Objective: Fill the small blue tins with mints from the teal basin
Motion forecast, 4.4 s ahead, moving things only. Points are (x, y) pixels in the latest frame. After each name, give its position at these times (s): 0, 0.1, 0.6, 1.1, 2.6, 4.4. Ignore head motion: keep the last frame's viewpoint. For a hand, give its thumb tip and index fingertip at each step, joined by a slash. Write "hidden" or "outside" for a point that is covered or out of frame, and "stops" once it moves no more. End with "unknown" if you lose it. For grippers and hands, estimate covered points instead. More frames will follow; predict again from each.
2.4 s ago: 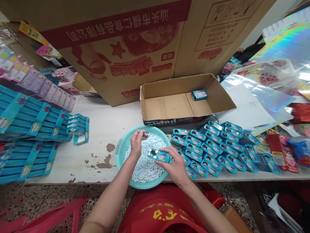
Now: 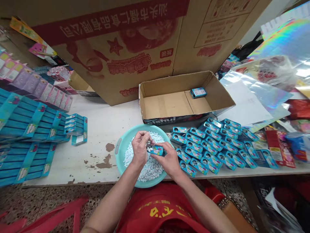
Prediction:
small blue mint tin: (156, 150) (156, 151) (159, 152) (161, 149) (143, 151) (169, 139)
teal basin of mints: (144, 156) (144, 156) (144, 156) (138, 158) (131, 157) (131, 157)
handful of white mints: (149, 145) (149, 146) hidden hidden (130, 147) hidden
left hand: (150, 133)/(148, 136) (149, 132)/(148, 136) (134, 136)/(132, 131) (116, 144)/(116, 138) (126, 131)/(131, 141) (141, 138)/(139, 138)
right hand: (152, 154)/(154, 145) (152, 155)/(154, 145) (156, 156)/(159, 148) (161, 155)/(163, 144) (141, 155)/(142, 146) (197, 98)/(193, 91)

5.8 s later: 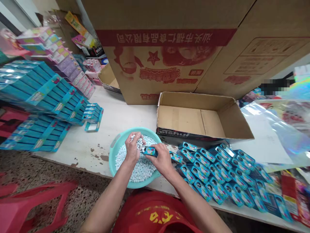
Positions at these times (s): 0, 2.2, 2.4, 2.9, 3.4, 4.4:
small blue mint tin: (149, 151) (156, 158) (156, 157) (148, 156) (149, 154) (153, 156)
handful of white mints: (140, 144) hidden hidden (139, 149) (140, 149) (144, 149)
left hand: (141, 132)/(140, 135) (150, 149)/(146, 148) (148, 146)/(144, 149) (138, 137)/(137, 140) (139, 134)/(141, 141) (140, 133)/(143, 141)
right hand: (146, 156)/(149, 147) (155, 161)/(157, 153) (155, 160)/(159, 152) (147, 158)/(148, 150) (146, 158)/(149, 149) (148, 159)/(151, 150)

